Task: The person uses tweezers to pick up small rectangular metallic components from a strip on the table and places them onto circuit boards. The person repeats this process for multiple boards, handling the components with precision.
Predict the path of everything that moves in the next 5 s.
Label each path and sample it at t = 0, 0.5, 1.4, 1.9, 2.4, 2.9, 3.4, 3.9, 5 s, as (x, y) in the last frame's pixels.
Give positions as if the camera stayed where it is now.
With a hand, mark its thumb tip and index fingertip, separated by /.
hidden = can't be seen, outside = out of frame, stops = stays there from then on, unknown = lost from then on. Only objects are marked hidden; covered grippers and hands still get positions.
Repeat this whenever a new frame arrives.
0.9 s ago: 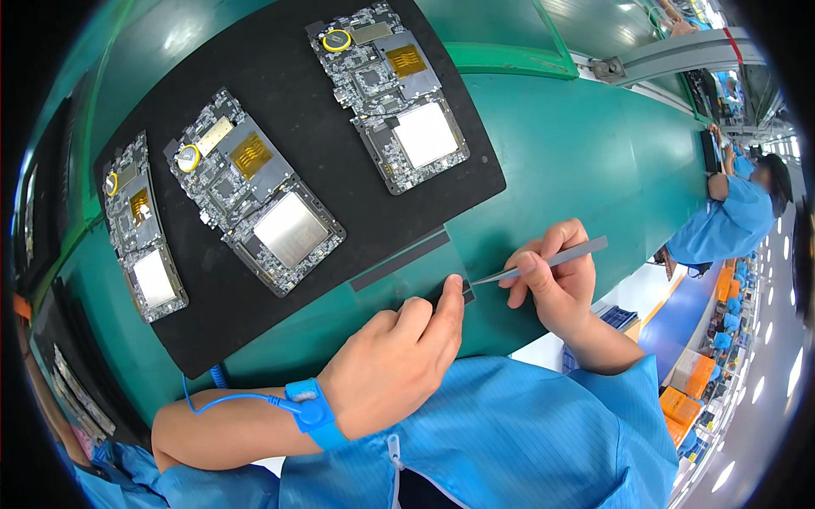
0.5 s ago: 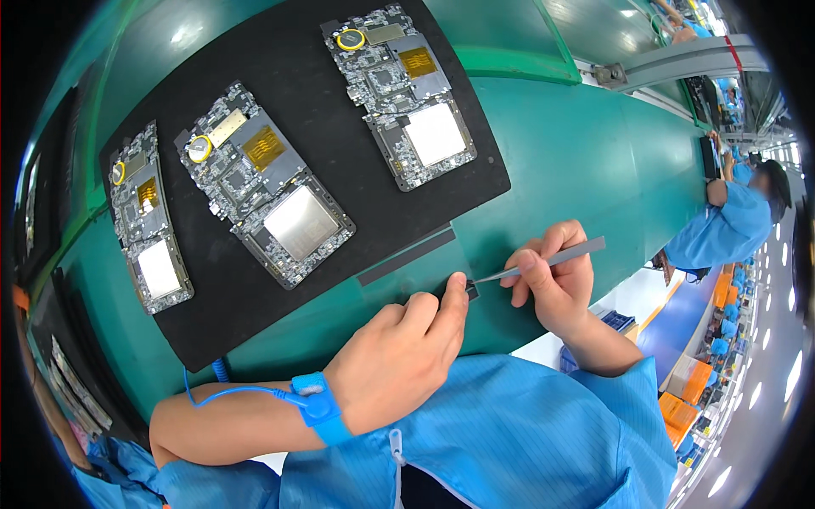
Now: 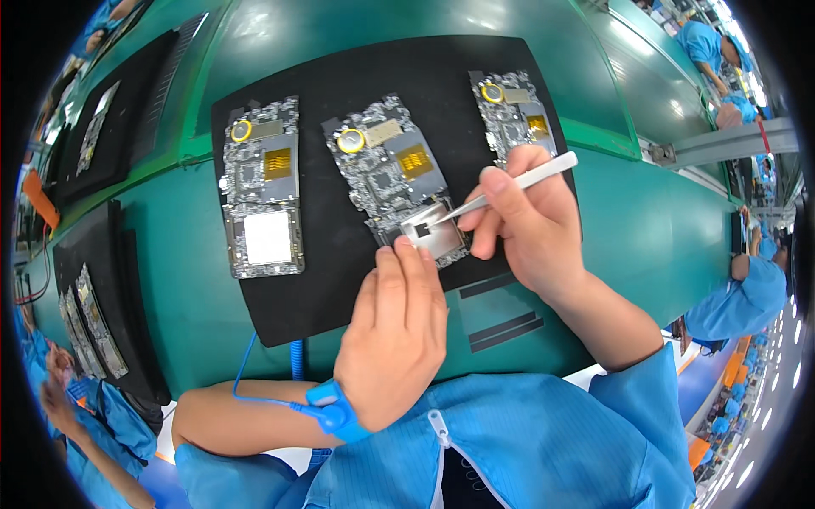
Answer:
metal tweezers: (507, 190) (481, 184) (487, 239) (482, 240) (593, 294) (590, 308) (589, 308) (533, 226) (352, 168)
circuit board with coin cell: (262, 188) (262, 188) (262, 188) (262, 188) (262, 188) (262, 188) (262, 188) (269, 191) (296, 180)
small dark rectangular component: (422, 230) (405, 226) stops
small dark rectangular component: hidden hidden hidden hidden hidden (529, 315) (530, 321) (453, 266) (287, 220)
left hand: (425, 316)/(421, 256) (434, 306)/(420, 260) (426, 286)/(420, 259) (433, 315)/(418, 269) (474, 370)/(496, 340) (481, 364)/(499, 334) (483, 365)/(501, 336) (320, 320)/(275, 294) (374, 299)/(332, 257)
right hand: (494, 172)/(505, 173) (469, 166)/(486, 168) (450, 233)/(475, 226) (448, 234)/(472, 232) (590, 282)/(602, 279) (585, 298)/(595, 297) (591, 295)/(599, 293) (536, 200)/(540, 197) (329, 156)/(361, 155)

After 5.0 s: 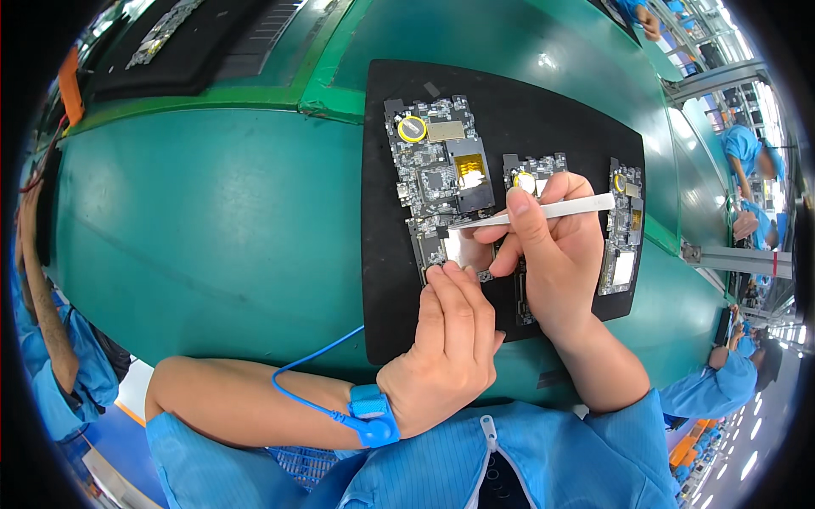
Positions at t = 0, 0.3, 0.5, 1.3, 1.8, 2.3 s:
metal tweezers: (535, 213) (538, 214) (536, 217) (529, 251) (695, 276) (689, 306)
black foam tray: (516, 204) (516, 204) (516, 204) (516, 204) (516, 204) (470, 307)
circuit board with coin cell: (442, 188) (443, 187) (440, 186) (439, 187) (458, 195) (337, 303)
circuit board with coin cell: (537, 229) (537, 229) (537, 229) (537, 229) (537, 229) (493, 361)
circuit board with coin cell: (623, 227) (623, 227) (623, 227) (623, 227) (623, 227) (630, 309)
left hand: (482, 328)/(462, 280) (466, 322)/(460, 273) (458, 315)/(462, 271) (459, 327)/(451, 274) (364, 269)/(323, 238) (234, 428)/(246, 414)
right hand: (522, 193)/(540, 202) (521, 197)/(540, 202) (516, 203)/(536, 203) (484, 242)/(519, 235) (695, 251)/(684, 238) (665, 314)/(648, 297)

